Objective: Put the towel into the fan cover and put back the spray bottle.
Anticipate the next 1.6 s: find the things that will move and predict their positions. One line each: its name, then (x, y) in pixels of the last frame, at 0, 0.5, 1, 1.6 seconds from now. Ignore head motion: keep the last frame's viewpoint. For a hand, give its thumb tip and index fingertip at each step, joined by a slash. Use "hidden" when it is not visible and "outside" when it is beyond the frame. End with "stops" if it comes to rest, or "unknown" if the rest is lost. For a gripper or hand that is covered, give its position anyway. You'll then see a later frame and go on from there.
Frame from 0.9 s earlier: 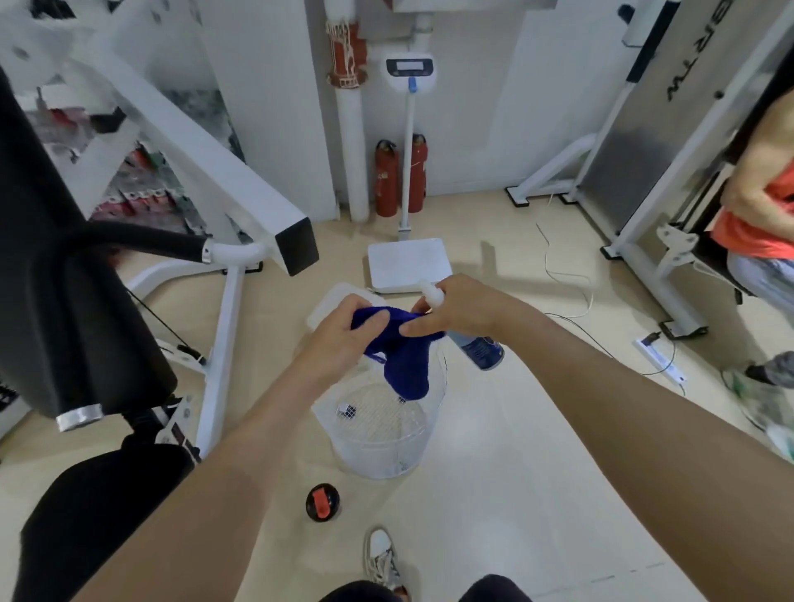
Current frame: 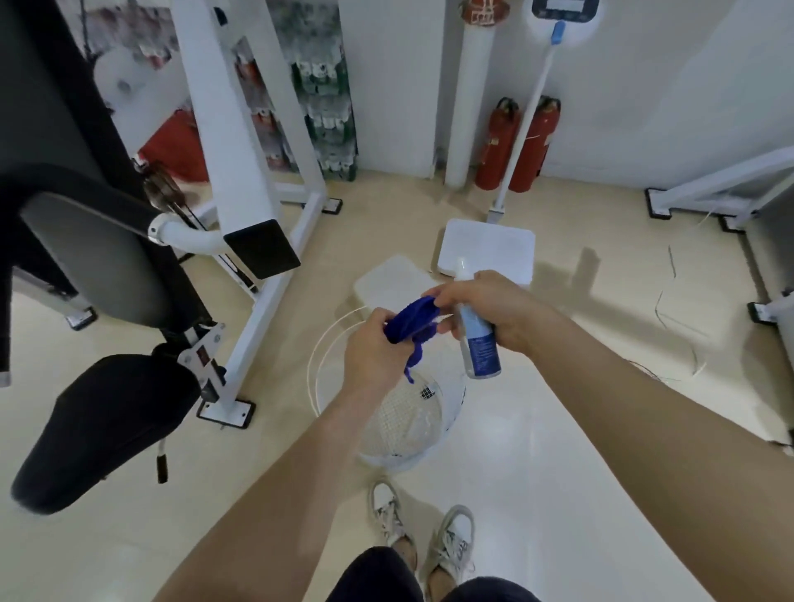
blue towel: (413, 325) (399, 378) (382, 374) (382, 374)
spray bottle with blue label and white nozzle: (476, 333) (436, 345) (428, 319) (410, 253)
left hand: (407, 341)/(407, 326) (373, 344)/(385, 335) (397, 338)/(403, 325) (414, 258)/(413, 249)
right hand: (438, 306)/(430, 305) (417, 331)/(410, 327) (420, 304)/(417, 312) (413, 254)/(404, 243)

